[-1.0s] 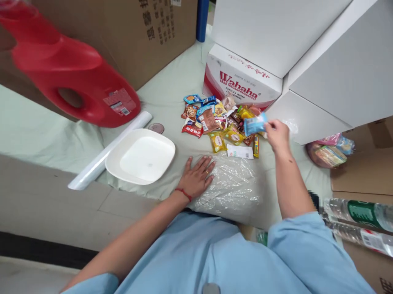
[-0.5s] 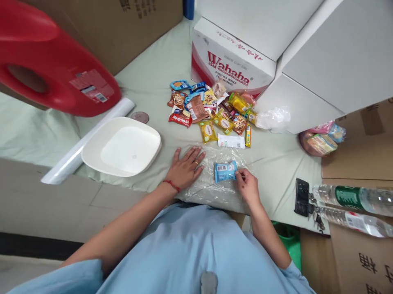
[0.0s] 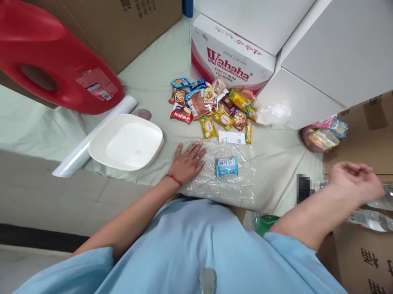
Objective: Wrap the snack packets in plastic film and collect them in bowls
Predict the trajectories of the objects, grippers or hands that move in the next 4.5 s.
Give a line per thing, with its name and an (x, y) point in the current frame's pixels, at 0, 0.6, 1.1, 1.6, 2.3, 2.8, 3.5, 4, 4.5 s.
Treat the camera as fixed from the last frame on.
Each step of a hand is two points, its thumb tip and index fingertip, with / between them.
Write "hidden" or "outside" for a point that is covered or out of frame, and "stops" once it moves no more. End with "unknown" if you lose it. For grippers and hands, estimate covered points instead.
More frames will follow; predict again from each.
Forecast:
light blue snack packet: (227, 167) (227, 166) (219, 165) (222, 168) (222, 168) (222, 168) (225, 166) (220, 163) (220, 161)
clear plastic film sheet: (222, 174) (222, 174) (222, 174) (222, 174) (227, 169) (224, 165) (226, 164) (219, 161) (221, 161)
left hand: (203, 163)/(207, 150) (206, 166)/(208, 150) (206, 166)/(208, 150) (204, 165)/(207, 149) (189, 181)/(206, 163) (197, 164)/(195, 167) (209, 176)/(221, 169) (212, 176)/(223, 174) (214, 155)/(201, 142)

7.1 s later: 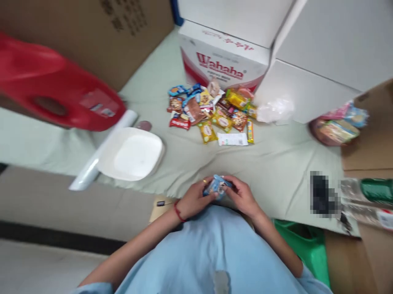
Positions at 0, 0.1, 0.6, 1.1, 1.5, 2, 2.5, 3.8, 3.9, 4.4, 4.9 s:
light blue snack packet: (218, 186) (219, 185) (239, 173) (224, 168) (228, 170) (297, 148) (300, 140) stops
clear plastic film sheet: (218, 186) (218, 185) (239, 173) (224, 168) (228, 170) (297, 148) (300, 140) stops
white square bowl: (130, 154) (130, 154) (182, 158) (227, 175) (228, 175) (296, 148) (299, 136) stops
crumpled piece of plastic film: hidden hidden hidden hidden hidden hidden hidden (218, 168) (213, 166) (213, 173) (207, 168)
crumpled wad of plastic film: hidden hidden hidden hidden hidden hidden hidden (249, 166) (260, 147) (269, 130) (269, 130)
left hand: (215, 192)/(216, 179) (205, 190)/(205, 174) (177, 188)/(182, 186) (212, 194)/(217, 192) (179, 176)/(181, 168) (184, 174)/(184, 166) (182, 174)/(184, 167) (218, 166)/(215, 168) (212, 166)/(211, 169) (211, 171)/(212, 174) (197, 173)/(194, 166)
right hand: (222, 187)/(219, 178) (222, 185)/(220, 178) (249, 173)/(248, 165) (230, 165)/(224, 162) (247, 168)/(247, 165) (303, 158)/(303, 162) (283, 125)/(285, 122) (258, 169)/(262, 168) (269, 159)/(271, 157) (215, 176)/(218, 178) (218, 165)/(220, 166)

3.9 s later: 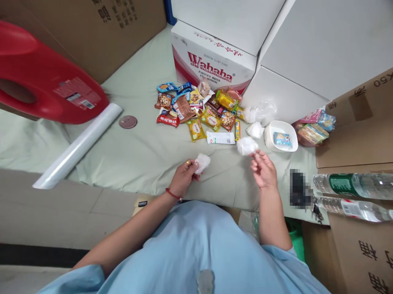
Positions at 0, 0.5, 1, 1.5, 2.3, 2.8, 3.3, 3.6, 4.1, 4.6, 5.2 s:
crumpled piece of plastic film: (202, 163) (202, 169) (196, 165) (197, 166) (200, 168) (191, 171) (187, 173) (202, 174) (218, 169) (203, 174) (191, 173)
crumpled wad of plastic film: (247, 146) (256, 130) stops
left hand: (201, 162)/(199, 166) (200, 168)/(201, 171) (185, 170)/(182, 163) (193, 172)/(195, 166) (200, 168)/(198, 172) (185, 167)/(185, 177) (172, 166)/(177, 171) (190, 171)/(187, 176) (211, 177)/(208, 177) (194, 168)/(193, 175) (180, 178)/(186, 180)
right hand: (254, 156)/(256, 155) (204, 172)/(207, 175) (207, 162)/(209, 163) (198, 171)/(200, 173) (209, 174)/(210, 175) (195, 169)/(200, 173) (198, 166)/(205, 171) (214, 167)/(215, 171) (224, 172)/(222, 170) (213, 173)/(214, 173) (188, 168)/(192, 169)

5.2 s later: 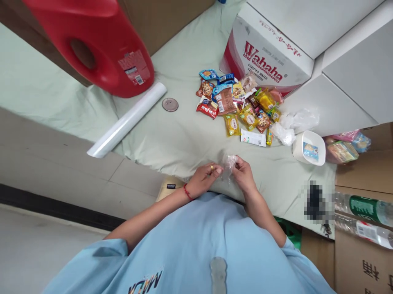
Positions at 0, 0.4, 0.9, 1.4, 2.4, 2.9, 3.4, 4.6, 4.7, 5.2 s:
crumpled piece of plastic film: (229, 167) (230, 166) (242, 162) (247, 168) (230, 167) (265, 180) (264, 178) (238, 163) (244, 168) (237, 164)
left hand: (222, 171)/(223, 173) (227, 180)/(223, 172) (234, 171)/(226, 169) (234, 166)/(229, 156) (216, 155)/(216, 159) (253, 166)/(244, 175) (257, 166)/(248, 170) (213, 167)/(207, 172) (217, 169)/(209, 174) (221, 166)/(212, 172)
right hand: (227, 163)/(227, 163) (238, 162)/(238, 158) (252, 168)/(249, 167) (265, 177)/(260, 176) (252, 153)/(249, 158) (277, 166)/(272, 173) (280, 169)/(273, 176) (266, 187)/(261, 182) (274, 182)/(270, 176) (250, 181)/(246, 177)

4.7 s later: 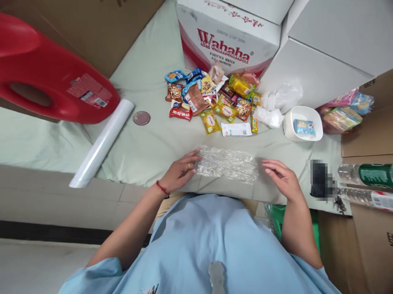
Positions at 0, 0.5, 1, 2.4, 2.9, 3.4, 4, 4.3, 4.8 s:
crumpled piece of plastic film: (227, 164) (222, 161) (222, 160) (226, 169) (234, 163) (238, 168) (209, 162) (203, 161) (225, 162)
left hand: (198, 172)/(192, 179) (205, 167)/(197, 175) (205, 161)/(198, 170) (204, 160)/(200, 161) (217, 165)/(211, 164) (212, 170)/(210, 164) (193, 153)/(194, 153) (174, 151)/(179, 159) (192, 142)/(198, 150)
right hand: (264, 172)/(259, 166) (240, 175)/(236, 172) (222, 182)/(221, 174) (247, 164)/(248, 167) (243, 165)/(240, 160) (252, 155)/(252, 157) (214, 153)/(218, 154) (225, 148)/(232, 150) (253, 154)/(255, 155)

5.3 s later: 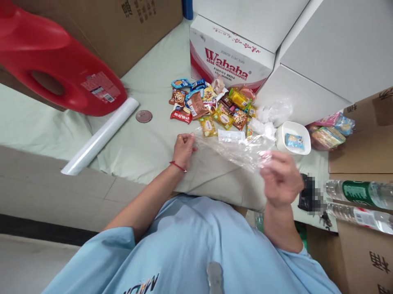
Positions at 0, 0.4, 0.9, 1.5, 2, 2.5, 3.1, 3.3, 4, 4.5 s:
crumpled piece of plastic film: (236, 151) (212, 164) (220, 162) (215, 166) (213, 168) (212, 165) (218, 168) (211, 169) stops
brown snack packet: (196, 105) (196, 105) (196, 105) (196, 105) (196, 105) (196, 105) (196, 105) (196, 105) (200, 104) (219, 161)
left hand: (195, 132)/(190, 137) (192, 140)/(197, 150) (217, 157)/(209, 152) (189, 148)/(190, 150) (195, 165)/(184, 152) (181, 159)/(179, 155) (202, 168)/(206, 155) (201, 170)/(204, 155) (202, 170)/(205, 156) (201, 172)/(206, 158)

